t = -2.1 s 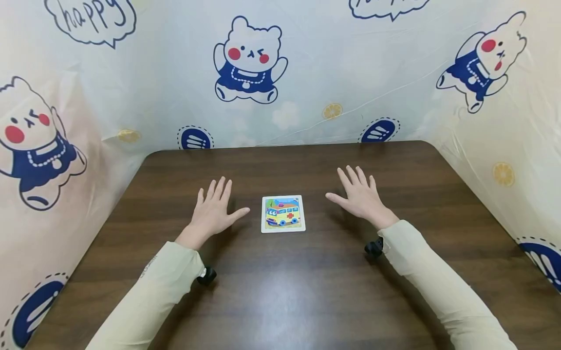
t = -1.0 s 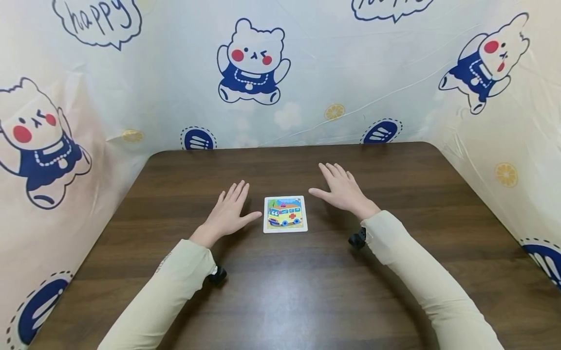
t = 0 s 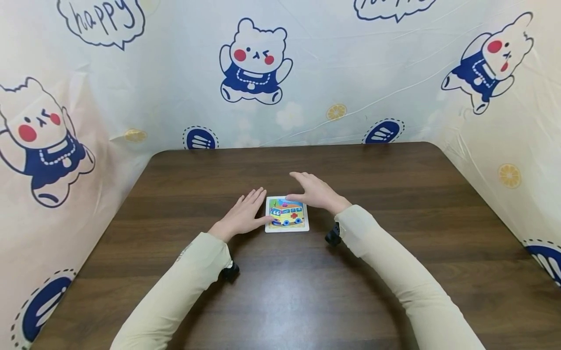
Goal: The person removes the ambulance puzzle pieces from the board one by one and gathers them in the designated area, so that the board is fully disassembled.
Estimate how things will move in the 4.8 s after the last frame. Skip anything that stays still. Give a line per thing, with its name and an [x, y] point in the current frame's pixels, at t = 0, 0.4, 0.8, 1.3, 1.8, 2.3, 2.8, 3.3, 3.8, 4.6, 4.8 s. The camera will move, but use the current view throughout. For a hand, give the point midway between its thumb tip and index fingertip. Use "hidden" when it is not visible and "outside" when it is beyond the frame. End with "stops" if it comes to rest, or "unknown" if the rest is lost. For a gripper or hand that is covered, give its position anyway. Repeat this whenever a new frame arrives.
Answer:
right hand: [280, 185] [272, 197] [269, 203] stops

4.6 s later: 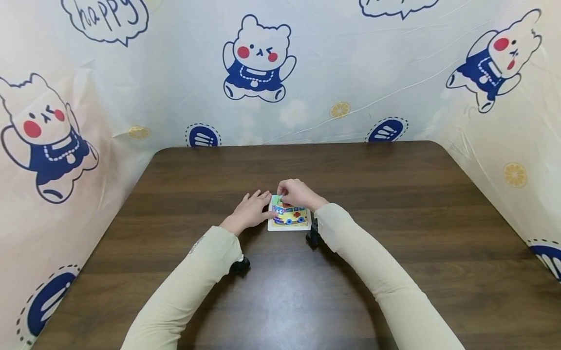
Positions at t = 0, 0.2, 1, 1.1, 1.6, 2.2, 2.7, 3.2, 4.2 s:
green puzzle corner piece with tree: [276, 200] [276, 200] [281, 197] [284, 196] [301, 192] [320, 196] [322, 201] stops
right hand: [271, 199] [271, 198] [277, 196] [279, 196] [296, 191] [315, 194] stops

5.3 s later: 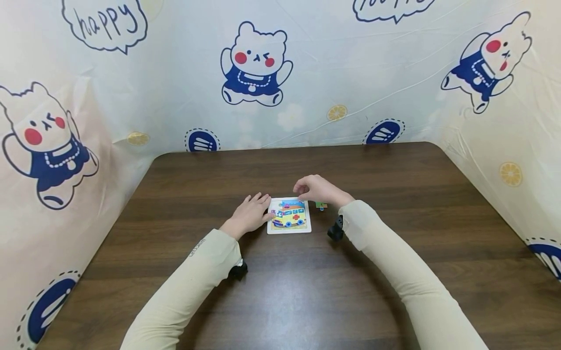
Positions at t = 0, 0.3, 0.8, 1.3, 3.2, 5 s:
blue puzzle edge piece with red siren: [288, 204] [288, 204] [287, 204] [288, 204] [288, 202] [323, 194]
right hand: [288, 197] [282, 201] [275, 207] [274, 208] [277, 205] [317, 196]

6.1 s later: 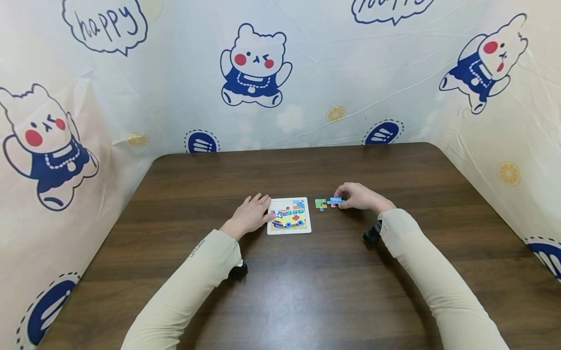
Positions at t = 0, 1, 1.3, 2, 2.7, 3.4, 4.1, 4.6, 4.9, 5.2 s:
right hand: [329, 203] [330, 202] [327, 199] [307, 194] [292, 203] [287, 211] [288, 211] [288, 206] stops

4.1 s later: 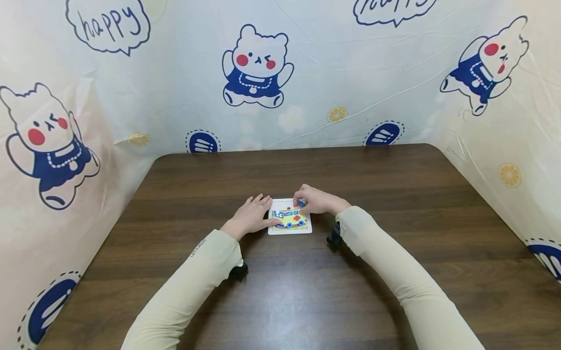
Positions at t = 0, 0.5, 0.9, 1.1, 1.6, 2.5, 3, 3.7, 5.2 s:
blue and orange puzzle corner piece: [301, 204] [300, 204] [300, 203] [300, 202] [306, 198] [329, 192] [343, 194] [351, 199] [353, 201]
right hand: [289, 211] [289, 206] [290, 205] [290, 205] [298, 199] [323, 193] [336, 195] [344, 199] [347, 201]

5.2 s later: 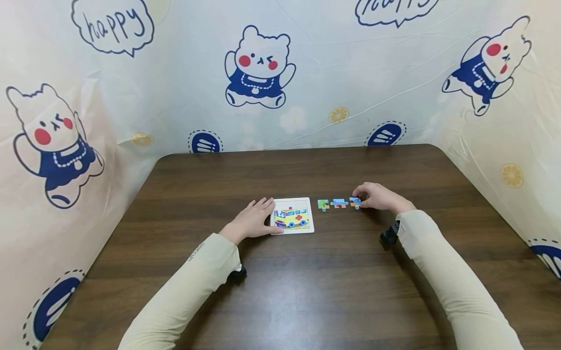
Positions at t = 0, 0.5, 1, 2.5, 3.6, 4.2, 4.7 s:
right hand: [349, 201] [339, 192] [319, 189] [275, 214] stops

